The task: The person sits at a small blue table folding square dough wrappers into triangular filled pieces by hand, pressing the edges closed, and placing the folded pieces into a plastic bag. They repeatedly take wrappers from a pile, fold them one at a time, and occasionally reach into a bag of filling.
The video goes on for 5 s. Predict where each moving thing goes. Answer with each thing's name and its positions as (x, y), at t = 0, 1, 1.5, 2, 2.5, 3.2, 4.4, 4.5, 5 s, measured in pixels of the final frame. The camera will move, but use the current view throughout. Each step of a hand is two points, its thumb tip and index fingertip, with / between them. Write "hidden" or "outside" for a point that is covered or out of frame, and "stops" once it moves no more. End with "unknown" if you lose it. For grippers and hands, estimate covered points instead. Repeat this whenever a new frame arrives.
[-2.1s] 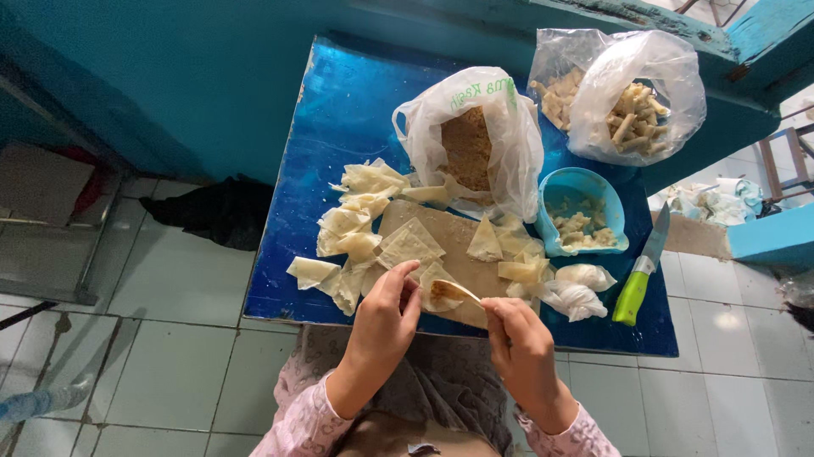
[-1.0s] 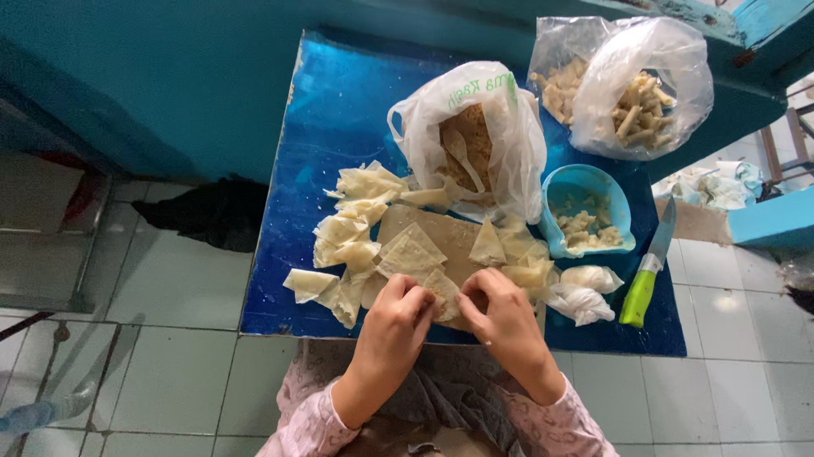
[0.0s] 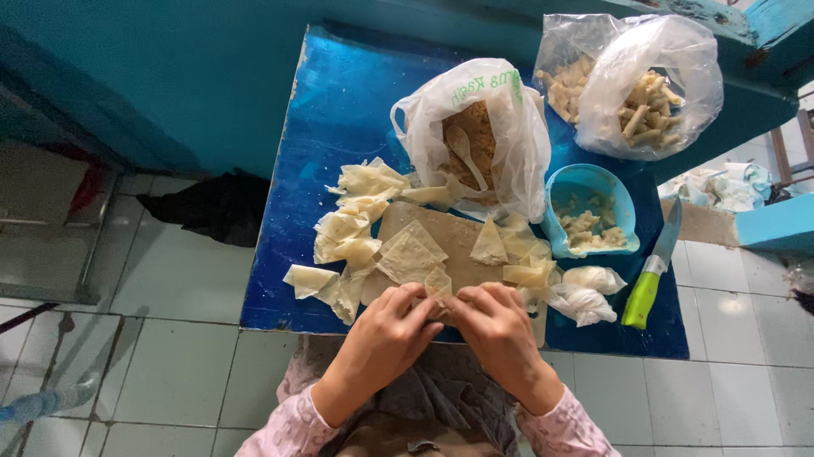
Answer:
thin dough wrapper: (438, 292) (436, 283) (436, 280) (437, 297) (436, 294) (437, 288) (642, 114) (636, 111) hidden
left hand: (433, 329)/(430, 304) (429, 294)/(426, 287) (426, 301)/(429, 285) (434, 310)/(430, 302) (423, 315)/(431, 294) (427, 300)/(431, 271) (394, 277)/(388, 245) (396, 275)/(386, 243) (379, 275)/(384, 249)
right hand: (457, 318)/(449, 297) (447, 302)/(446, 292) (446, 295)/(444, 285) (442, 318)/(444, 304) (448, 308)/(444, 292) (450, 304)/(441, 276) (645, 111)/(653, 112) (633, 97)/(642, 98) (526, 236)/(514, 228)

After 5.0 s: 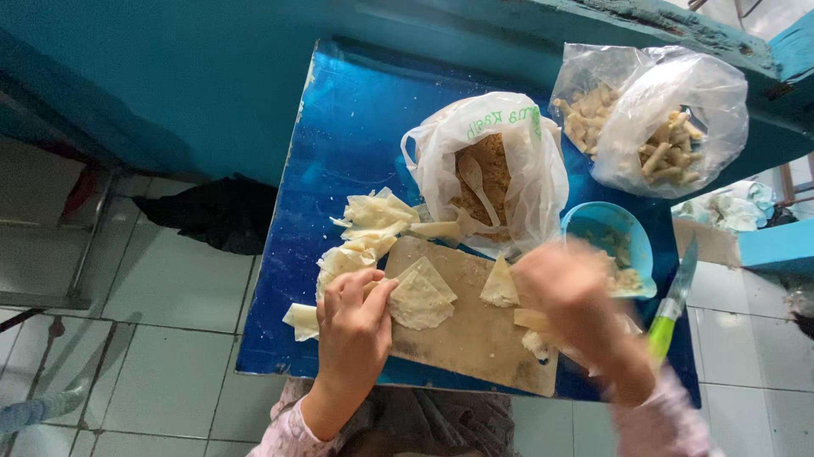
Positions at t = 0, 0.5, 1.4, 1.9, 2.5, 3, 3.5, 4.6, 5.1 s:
small plastic spoon: (480, 189) (480, 189) (475, 174) (483, 165) (504, 206) (472, 341) (480, 307) (481, 199) (481, 199)
thin dough wrapper: (421, 296) (424, 309) (465, 373) (465, 373) (465, 373) (465, 373) (465, 373) (436, 340) (437, 336)
left hand: (384, 309)/(391, 283) (388, 296)/(393, 272) (434, 324)/(418, 314) (437, 325)/(424, 320) (415, 327)/(412, 313) (417, 332)/(415, 307) (431, 331)/(429, 308) (426, 342)/(422, 316) (418, 351)/(429, 330)
right hand: (539, 277)/(527, 268) (442, 331)/(439, 320) (485, 198)/(497, 193) (502, 165)/(498, 160) (544, 215)/(533, 210) (509, 359)/(502, 347) (525, 322)/(512, 312) (449, 332)/(452, 313) (459, 360)/(449, 340)

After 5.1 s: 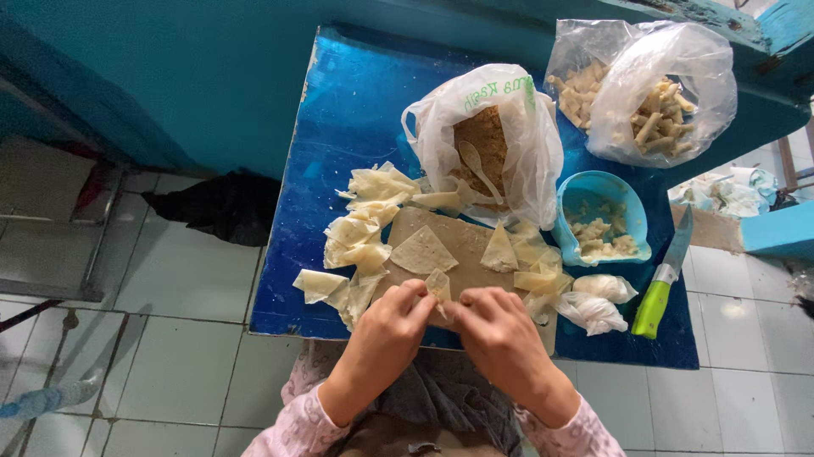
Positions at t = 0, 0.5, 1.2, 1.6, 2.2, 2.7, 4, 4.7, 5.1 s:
thin dough wrapper: (438, 291) (443, 292) (443, 291) (442, 289) (445, 286) (442, 287) (447, 295) (442, 284) (470, 229)
left hand: (422, 319)/(431, 298) (432, 307)/(426, 301) (431, 306)/(427, 299) (430, 306)/(426, 298) (432, 304)/(436, 289) (425, 303)/(427, 274) (425, 305)/(437, 285) (411, 284)/(415, 259) (408, 285)/(407, 250)
right hand: (461, 326)/(451, 307) (447, 306)/(450, 299) (446, 311)/(447, 303) (447, 298)/(454, 291) (447, 298)/(445, 291) (439, 298)/(439, 287) (444, 313)/(441, 291) (440, 294)/(441, 279) (474, 237)/(479, 230)

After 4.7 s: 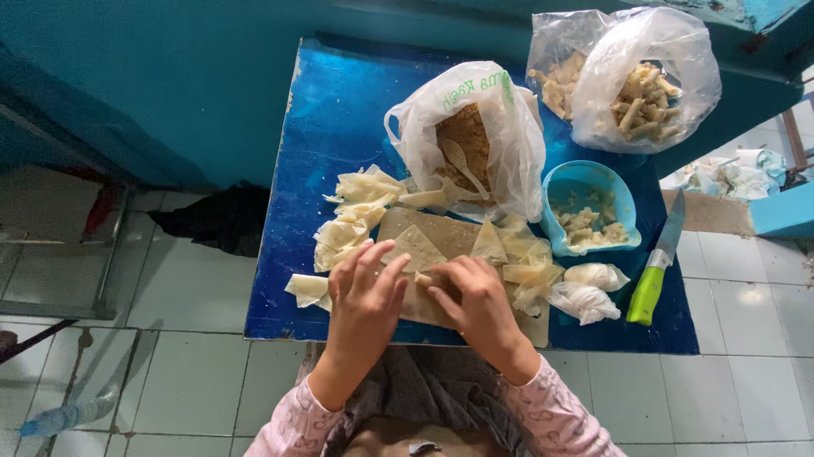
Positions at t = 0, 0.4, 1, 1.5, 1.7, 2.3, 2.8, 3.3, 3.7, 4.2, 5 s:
small plastic spoon: (463, 166) (463, 166) (463, 166) (463, 166) (463, 166) (463, 166) (465, 161) (477, 153) (479, 157) (499, 166) (442, 288)
thin dough wrapper: (426, 278) (460, 224) (591, 150) (615, 111) hidden hidden hidden hidden hidden hidden hidden
thin dough wrapper: (415, 249) (415, 249) (415, 249) (415, 249) (418, 252) (420, 240) (432, 272) (429, 279) (429, 279) (429, 279) (425, 273)
left hand: (403, 282)/(404, 257) (400, 283)/(396, 249) (396, 270)/(390, 245) (397, 259)/(392, 254) (394, 254)/(393, 239) (413, 244)/(415, 221) (417, 275)/(410, 259) (408, 282)/(406, 263) (407, 283)/(403, 263) (404, 284)/(400, 264) (407, 279)/(399, 248)
right hand: (433, 291)/(433, 276) (465, 233)/(469, 226) (600, 163)/(604, 157) (618, 70)/(610, 75) (645, 68)/(646, 52) (439, 271)/(435, 261) (478, 182)/(487, 185) (506, 151)/(502, 150) (515, 154)/(508, 153) (541, 167)/(535, 164) (467, 334)/(456, 317)

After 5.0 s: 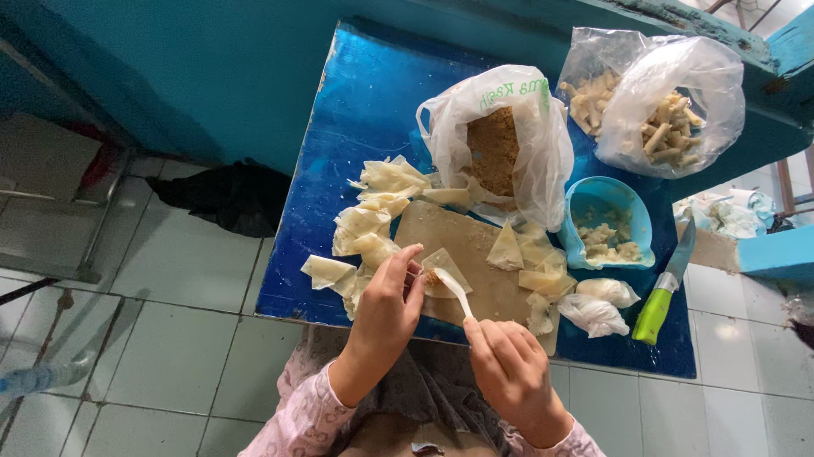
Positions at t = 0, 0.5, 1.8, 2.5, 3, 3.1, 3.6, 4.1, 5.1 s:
small plastic spoon: (457, 291) (495, 187) stops
thin dough wrapper: (443, 274) (447, 277) (440, 275) (443, 269) (439, 266) (441, 267) (439, 262) (437, 259) (436, 247)
left hand: (422, 278)/(418, 246) (435, 287)/(430, 267) (418, 299)/(429, 281) (420, 288)/(422, 282) (426, 291)/(426, 283) (427, 286)/(427, 279) (415, 284)/(424, 274) (417, 261)/(421, 242) (396, 263)/(397, 225)
right hand: (477, 339)/(470, 321) (476, 260)/(488, 248) (453, 313)/(446, 288) (443, 284)/(453, 283) (445, 288)/(445, 280) (446, 291)/(446, 283) (445, 283)/(443, 275) (442, 280)/(440, 265) (444, 258)/(443, 239)

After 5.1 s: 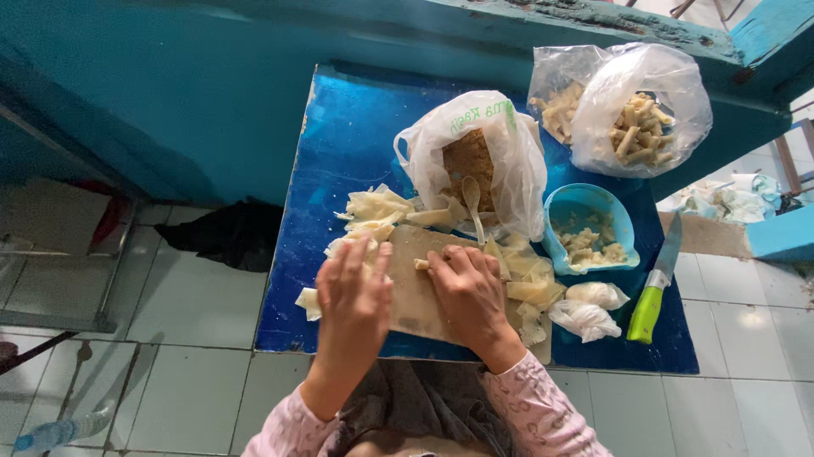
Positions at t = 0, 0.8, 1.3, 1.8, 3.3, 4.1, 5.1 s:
thin dough wrapper: (425, 264) (655, 139) (599, 118) hidden hidden hidden hidden
thin dough wrapper: hidden hidden hidden hidden (422, 338) (421, 249) (421, 249)
left hand: (388, 283)/(384, 247) (321, 279)/(294, 255) (286, 253)/(276, 240) (231, 262)/(240, 242) (420, 342)/(416, 312) (388, 250)/(384, 244) (484, 278)/(487, 263)
right hand: (434, 274)/(432, 255) (655, 136)/(658, 142) (587, 106)/(589, 93) (410, 224)/(398, 224) (438, 315)/(435, 307) (470, 259)/(472, 256) (556, 271)/(556, 259)

